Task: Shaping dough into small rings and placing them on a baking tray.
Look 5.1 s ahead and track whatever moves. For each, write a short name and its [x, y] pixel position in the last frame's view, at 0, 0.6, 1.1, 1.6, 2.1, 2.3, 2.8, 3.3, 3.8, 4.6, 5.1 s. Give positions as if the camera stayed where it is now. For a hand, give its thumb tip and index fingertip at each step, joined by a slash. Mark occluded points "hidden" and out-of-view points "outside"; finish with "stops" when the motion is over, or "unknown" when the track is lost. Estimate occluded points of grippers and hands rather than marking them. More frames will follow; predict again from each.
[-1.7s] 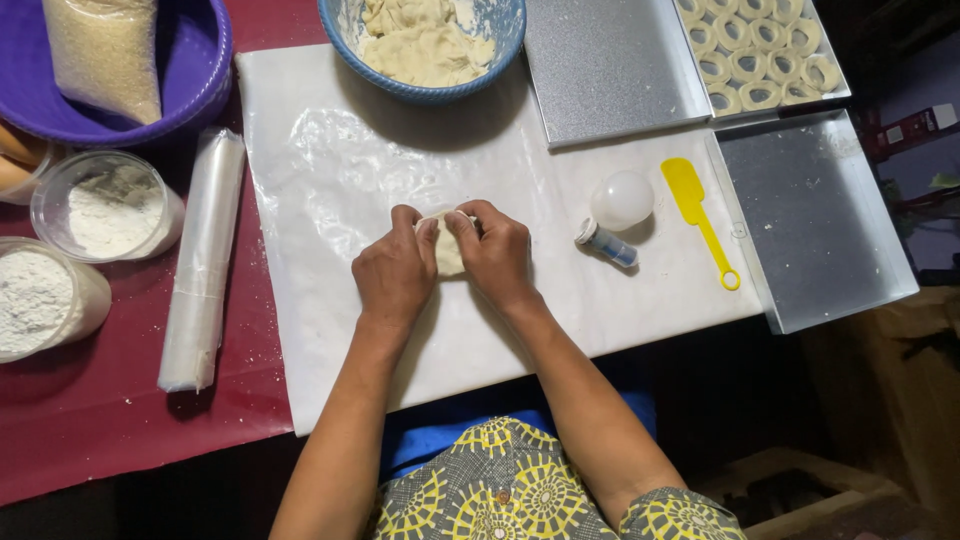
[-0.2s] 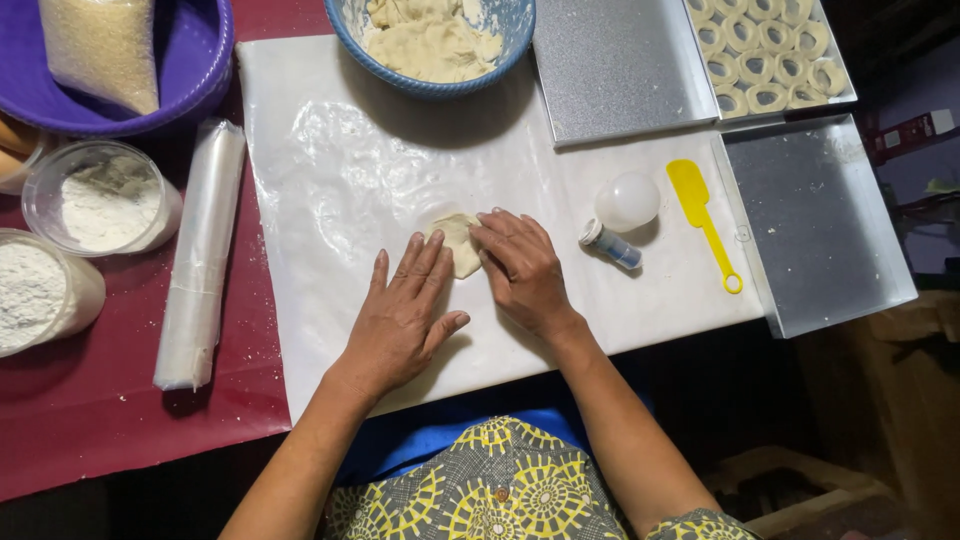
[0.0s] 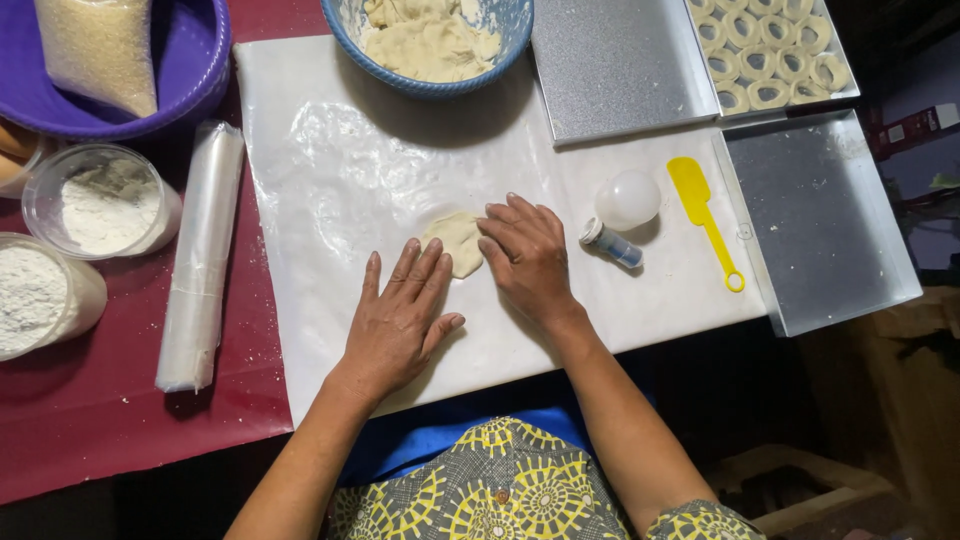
plastic-wrapped rolling pin: [201, 258] [201, 258] [201, 258] [203, 244] [279, 255] [354, 251] [446, 211] [447, 229] [455, 268] [447, 226] [451, 225]
left hand: [460, 319]/[445, 258] [443, 269]/[444, 223] [439, 271]/[444, 217] [244, 265]/[180, 223] [285, 294]/[256, 240] [368, 278]/[352, 221] [451, 237]/[457, 185] [426, 217]/[393, 168] [438, 297]/[413, 235] [437, 245]/[426, 217] [438, 239]/[428, 208]
right hand: [486, 243]/[481, 224] [502, 291]/[486, 265] [486, 269]/[493, 232] [520, 265]/[517, 263] [531, 266]/[513, 257] [525, 251]/[508, 247] [453, 155]/[465, 133] [451, 201]/[484, 153] [469, 281]/[502, 213] [458, 203]/[473, 155] [459, 265]/[462, 258]

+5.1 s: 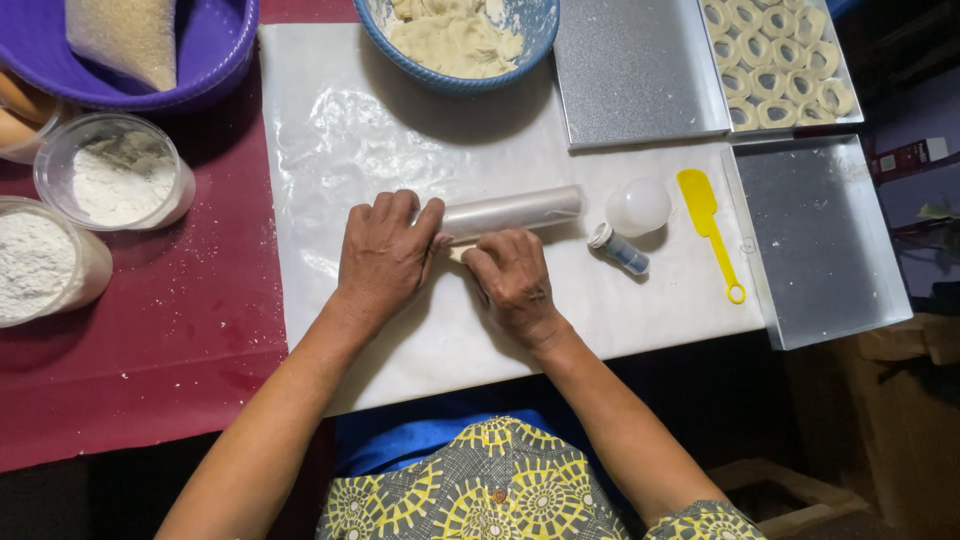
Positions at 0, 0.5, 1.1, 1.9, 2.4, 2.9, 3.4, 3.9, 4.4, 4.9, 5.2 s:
small piece of dough: [461, 251] [462, 238] [461, 235] [454, 242] [454, 242] [454, 242] [454, 242] [454, 242] [436, 233] [456, 235] [457, 240]
plastic-wrapped rolling pin: [462, 222] [455, 190] [435, 151] [428, 212] [440, 229] [430, 239] [432, 241] [431, 218] [425, 215] [427, 194] [428, 196]
left hand: [445, 236]/[438, 204] [436, 178]/[431, 169] [433, 154]/[411, 159] [422, 229]/[399, 202] [422, 202]/[395, 168] [428, 220]/[387, 160] [424, 219]/[395, 166] [411, 178]/[393, 130] [408, 175]/[393, 131] [394, 131]/[378, 132] [447, 213]/[418, 184]
right hand: [463, 263]/[467, 256] [467, 274]/[464, 264] [466, 275]/[463, 267] [493, 244]/[493, 237] [463, 166]/[486, 126] [458, 191]/[483, 137] [457, 199]/[482, 139] [455, 160]/[479, 118] [433, 268]/[443, 204] [436, 319]/[444, 259] [436, 316]/[444, 260]

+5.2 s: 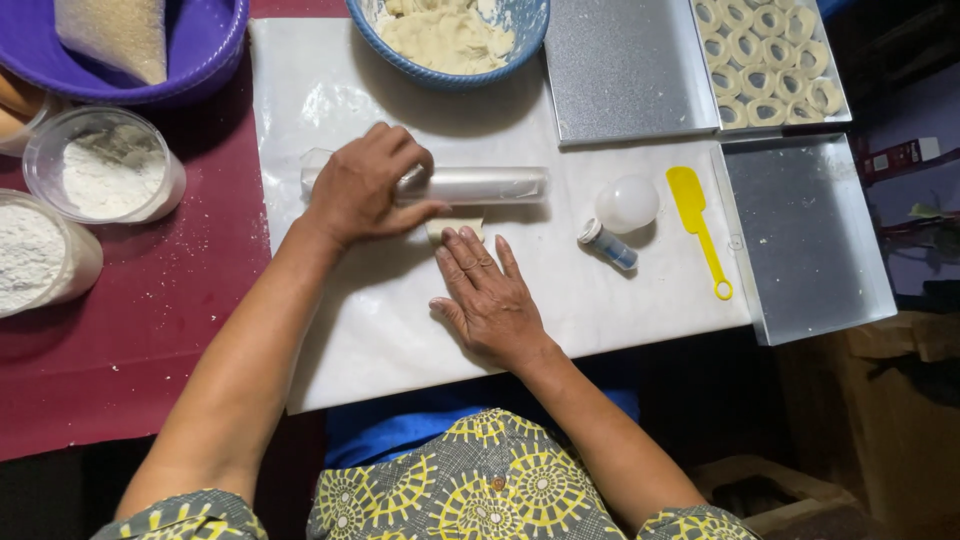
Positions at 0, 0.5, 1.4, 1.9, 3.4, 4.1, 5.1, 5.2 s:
small piece of dough: [454, 226] [452, 214] [431, 215] stops
plastic-wrapped rolling pin: [426, 183] [419, 166] [428, 200] [418, 211] [419, 185] [418, 162] [385, 202] [379, 242]
left hand: [445, 201]/[416, 173] [423, 190]/[414, 148] [414, 227]/[411, 184] [430, 223]/[396, 202] [421, 164]/[391, 158] [409, 118]/[392, 134] [402, 223]/[377, 200] [398, 251]/[374, 231]
right hand: [433, 304]/[442, 248] [445, 284]/[440, 246] [503, 182]/[502, 164] [460, 184]/[485, 195] [468, 137]/[481, 162] [455, 126]/[481, 142] [455, 166]/[464, 159] [438, 196]/[446, 188]

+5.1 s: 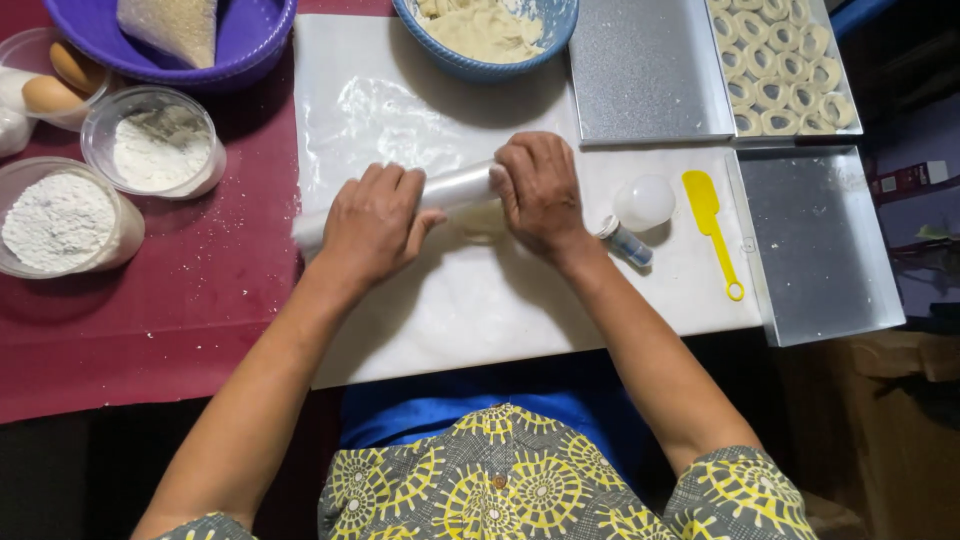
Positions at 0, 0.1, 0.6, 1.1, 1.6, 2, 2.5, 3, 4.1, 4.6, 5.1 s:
plastic-wrapped rolling pin: [426, 197] [418, 234] [403, 225] [392, 201] [394, 166] [403, 181] [455, 198] [456, 182] [453, 265] [469, 226] [487, 185]
left hand: [440, 218]/[418, 194] [435, 245]/[413, 224] [423, 232]/[402, 209] [428, 216]/[387, 183] [421, 165]/[383, 161] [436, 196]/[404, 160] [483, 218]/[479, 187] [474, 123]/[451, 121] [462, 316]/[442, 253] [444, 237]/[471, 198] [504, 146]/[500, 129]
right hand: [497, 165]/[504, 158] [477, 193]/[486, 185] [447, 163]/[460, 167] [420, 100]/[441, 114] [498, 78]/[495, 109] [599, 149]/[590, 167] [508, 184]/[517, 191] [515, 126]/[528, 134] [494, 318]/[533, 254] [517, 287]/[530, 248] [524, 179]/[553, 151]

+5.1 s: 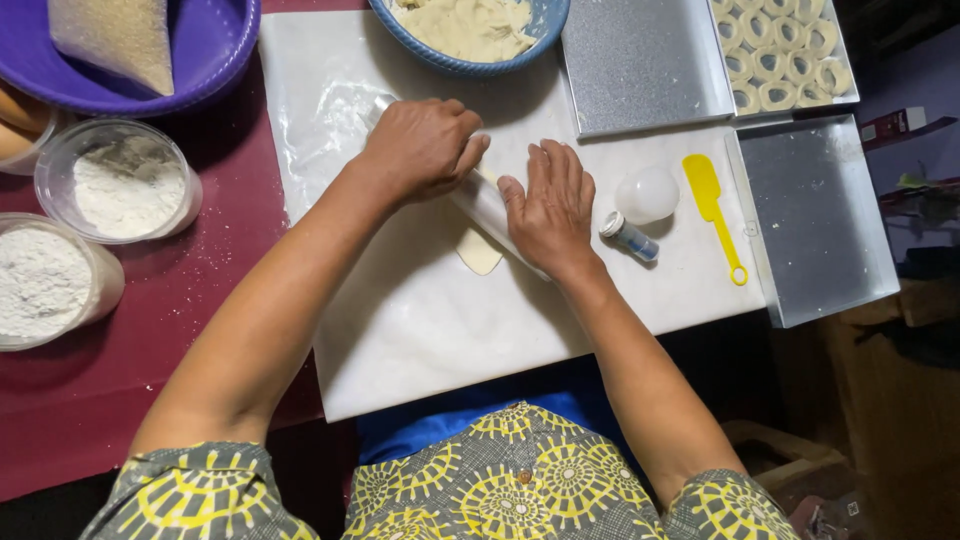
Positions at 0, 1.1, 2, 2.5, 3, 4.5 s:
plastic-wrapped rolling pin: [465, 189] [405, 252] [411, 201] [420, 223] [455, 249] [433, 197]
left hand: [479, 148]/[474, 130] [375, 253]/[384, 198] [418, 232]/[381, 206] [425, 222]/[364, 183] [475, 286]/[426, 230] [423, 168]/[389, 117]
right hand: [503, 181]/[531, 149] [399, 343]/[418, 272] [421, 116]/[438, 121] [433, 140]/[440, 106] [496, 210]/[508, 150] [465, 171]/[497, 127]

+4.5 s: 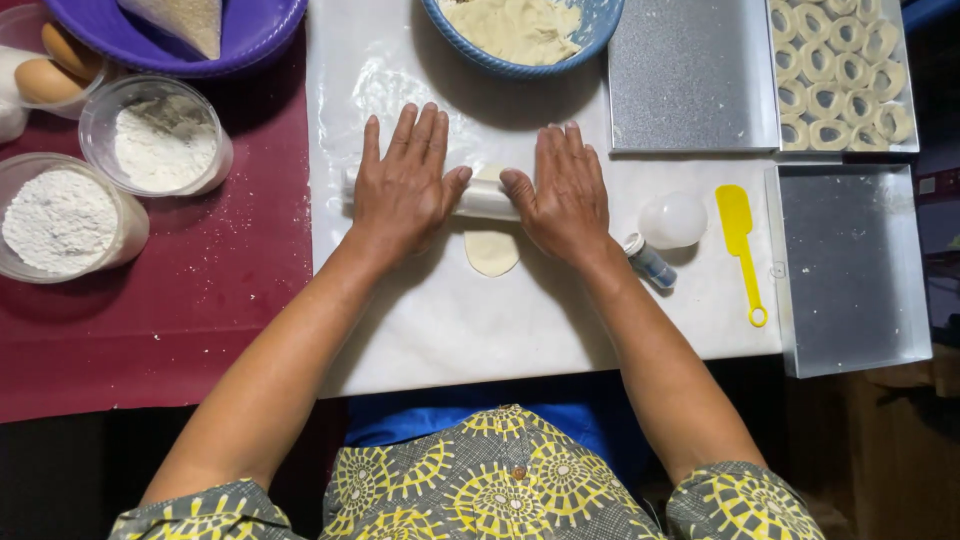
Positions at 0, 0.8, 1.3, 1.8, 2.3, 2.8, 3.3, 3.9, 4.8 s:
plastic-wrapped rolling pin: [470, 198] [461, 273] [475, 154] [472, 150] [464, 199] [466, 249] [463, 285] [282, 198] [284, 186]
translucent white round cup cutter: [672, 219] [672, 219] [672, 219] [672, 219] [672, 219] [672, 219] [672, 219] [672, 219] [685, 203]
left hand: [465, 169]/[438, 112] [438, 288]/[441, 244] [455, 173]/[462, 131] [481, 96]/[450, 72] [469, 209]/[438, 141] [472, 320]/[438, 249] [463, 313]/[457, 256] [310, 230]/[264, 223] [425, 197]/[407, 153]
right hand: [506, 177]/[544, 135] [521, 317]/[534, 265] [540, 175]/[548, 156] [512, 109]/[542, 119] [502, 208]/[552, 155] [511, 316]/[550, 259] [512, 317]/[545, 264] [548, 326]/[551, 301] [661, 213]/[710, 172]

